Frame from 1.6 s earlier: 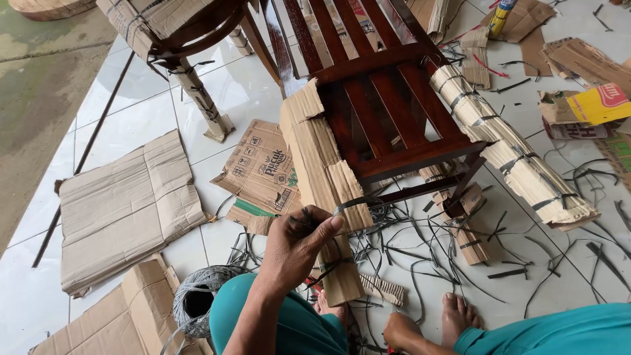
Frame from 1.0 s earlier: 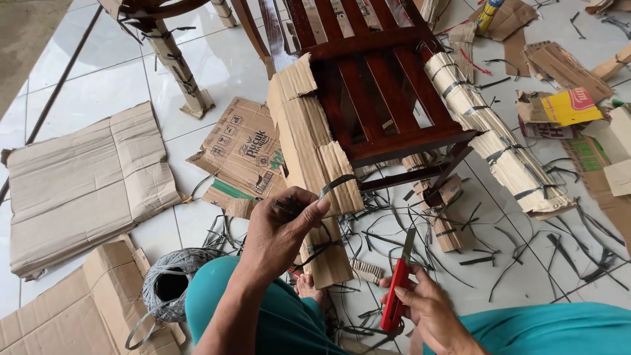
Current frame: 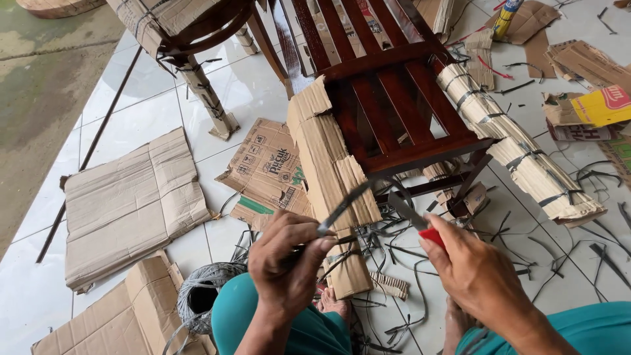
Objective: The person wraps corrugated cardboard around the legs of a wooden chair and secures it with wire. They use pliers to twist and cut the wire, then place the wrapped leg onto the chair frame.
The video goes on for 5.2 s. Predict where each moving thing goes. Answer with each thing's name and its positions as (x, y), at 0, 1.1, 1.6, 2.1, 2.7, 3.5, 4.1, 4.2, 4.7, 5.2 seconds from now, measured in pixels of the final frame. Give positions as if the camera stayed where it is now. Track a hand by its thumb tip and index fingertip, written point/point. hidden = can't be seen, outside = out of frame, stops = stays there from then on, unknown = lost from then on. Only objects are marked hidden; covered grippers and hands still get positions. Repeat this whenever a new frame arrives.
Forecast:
red utility knife: (422, 227) (395, 314) stops
length of grey plastic string: (340, 209) (365, 224) (358, 223) (354, 222) (349, 224) (332, 226) (348, 219) (345, 216) (353, 204) (356, 202)
left hand: (335, 239)/(328, 241) (343, 195)/(323, 223) (342, 194)/(354, 208) (358, 200)/(355, 214) (343, 193)/(352, 210) (334, 188)/(351, 197) (332, 200)/(350, 211) (329, 194)/(346, 206) (326, 187)/(348, 199) (327, 187)/(348, 199)
right hand: (428, 248)/(429, 217) (360, 185)/(373, 184) (353, 190)/(338, 198) (354, 203)/(366, 205) (359, 214)/(362, 231) (334, 198)/(348, 238) (372, 236)/(336, 235) (386, 237)/(359, 258) (437, 234)/(433, 219) (442, 242)/(442, 237)

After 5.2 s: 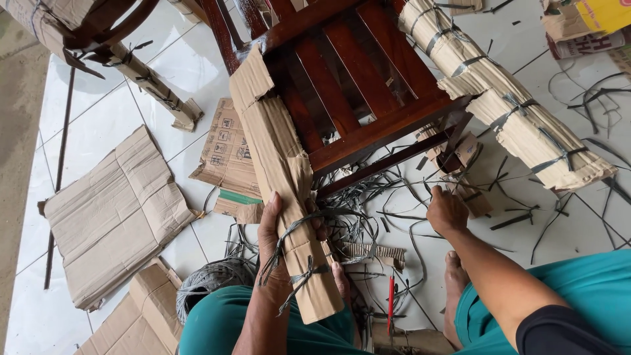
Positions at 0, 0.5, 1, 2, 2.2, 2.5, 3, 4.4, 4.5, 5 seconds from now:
length of grey plastic string: (308, 218) (308, 218) (300, 222) (307, 231) (297, 242) (297, 242) (297, 242) hidden hidden hidden
left hand: (278, 197)/(309, 201) (270, 197)/(311, 210) (268, 199)/(310, 210) (278, 141)/(281, 146) (279, 140)/(282, 147) (283, 135)/(276, 146) (310, 145)/(275, 154) (311, 193)/(294, 189) (316, 189)/(295, 186) (314, 186)/(288, 184)
right hand: (436, 203)/(436, 198) (438, 197)/(445, 183) (410, 234)/(414, 235) (391, 251)/(393, 249) (364, 201)/(358, 186) (298, 181)/(305, 202) (294, 192)/(297, 198) (313, 206)/(307, 213) (314, 206)/(308, 209) (324, 221)/(321, 227)

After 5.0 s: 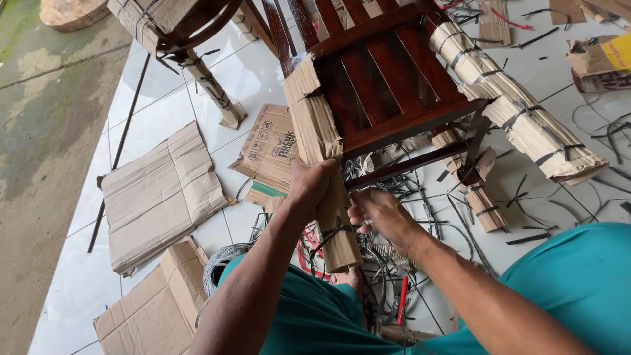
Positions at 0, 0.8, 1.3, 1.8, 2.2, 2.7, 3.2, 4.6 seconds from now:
red utility knife: (402, 298) (402, 298) (402, 298) (402, 298) (402, 298) (402, 298) (423, 295) (382, 284)
long corrugated cardboard wrap: (320, 158) (314, 158) (310, 150) (315, 156) stops
left hand: (347, 162)/(324, 163) (293, 230)/(308, 203) (299, 215)/(310, 198) (331, 260)/(314, 220) (323, 270)/(319, 223) (322, 234)/(318, 220) (324, 231)/(318, 232) (317, 226)/(312, 237)
right hand: (351, 195)/(347, 204) (351, 226)/(335, 206) (352, 213)/(334, 199) (355, 230)/(342, 217) (357, 222)/(352, 218) (380, 244)/(394, 254) (421, 287)/(423, 289) (384, 282)/(379, 283)

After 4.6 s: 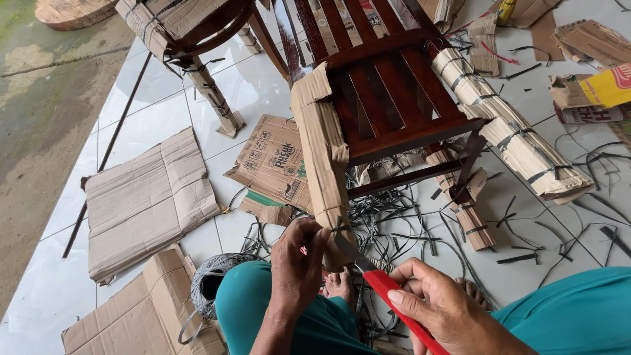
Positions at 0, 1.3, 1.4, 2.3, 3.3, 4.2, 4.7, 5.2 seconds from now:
red utility knife: (389, 291) (378, 261) (374, 260) (392, 263) (445, 220) (406, 302) (415, 331) (415, 331)
long corrugated cardboard wrap: (322, 166) (322, 166) (322, 166) (322, 166) (326, 160) (301, 147) (304, 154) (319, 161)
knotted grey string tie: (336, 229) (335, 227) (334, 227) (337, 224) (458, 312) hidden hidden hidden
left hand: (325, 231)/(319, 242) (329, 238)/(326, 245) (332, 237)/(327, 245) (331, 225)/(325, 236) (337, 206)/(307, 183) (302, 184)/(295, 181) (307, 180)/(292, 185) (313, 183)/(301, 194)
right hand: (391, 289)/(384, 291) (397, 268)/(402, 247) (389, 265)/(395, 249) (389, 269)/(390, 266) (442, 231)/(442, 205) (415, 305)/(412, 299) (367, 207)/(356, 228) (337, 204)/(347, 224)

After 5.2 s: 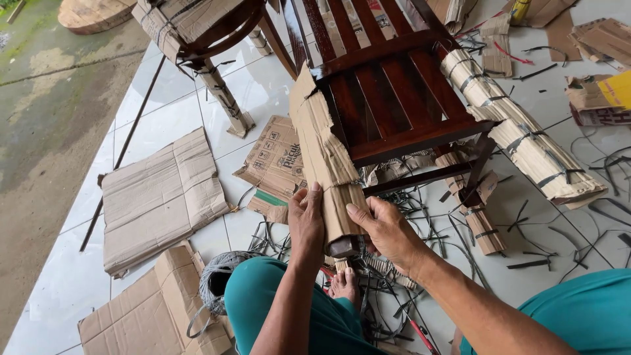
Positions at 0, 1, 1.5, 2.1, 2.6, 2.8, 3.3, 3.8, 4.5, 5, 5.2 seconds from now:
length of grey plastic string: hidden hidden hidden hidden hidden hidden hidden hidden hidden (393, 242) (404, 253)
left hand: (319, 182)/(308, 193) (351, 219)/(360, 229) (351, 212)/(351, 223) (327, 194)/(352, 210) (316, 197)/(352, 210) (323, 201)/(350, 214) (321, 205)/(355, 221) (348, 246)/(338, 235) (339, 218)/(350, 224) (337, 218)/(346, 225) (336, 218)/(344, 227)
right hand: (343, 203)/(352, 224) (357, 224)/(362, 241) (356, 206)/(356, 201) (347, 180)/(346, 189) (338, 174)/(343, 187) (344, 202)/(345, 201) (336, 210)/(336, 224) (328, 202)/(329, 210) (351, 206)/(342, 230) (392, 234)/(394, 248) (406, 197)/(408, 216)

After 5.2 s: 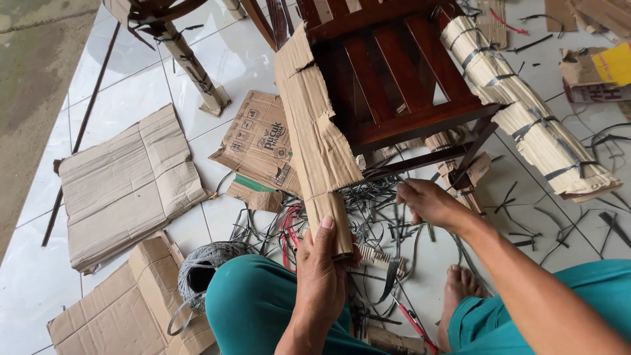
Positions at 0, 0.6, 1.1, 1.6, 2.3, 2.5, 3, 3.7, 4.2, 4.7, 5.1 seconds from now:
length of grey plastic string: (396, 247) (316, 231) (324, 228) (329, 227) (327, 231) (327, 229) (329, 228) (330, 232) (326, 217) (337, 200) (334, 194)
left hand: (326, 219)/(335, 227) (316, 223)/(331, 230) (311, 229)/(333, 221) (333, 236)/(346, 232) (337, 238)/(348, 230) (339, 240)/(350, 225) (336, 233)/(353, 229) (334, 236)/(344, 235) (331, 232)/(333, 211) (332, 211)/(339, 229) (327, 210)/(338, 222)
right hand: (400, 187)/(401, 207) (333, 229)/(333, 231) (339, 224)/(342, 222) (352, 235)/(354, 247) (347, 227)/(350, 246) (353, 232)/(353, 248) (351, 238)/(347, 251) (339, 219)/(370, 232) (325, 209)/(357, 214) (353, 219)/(356, 212) (341, 219)/(343, 217)

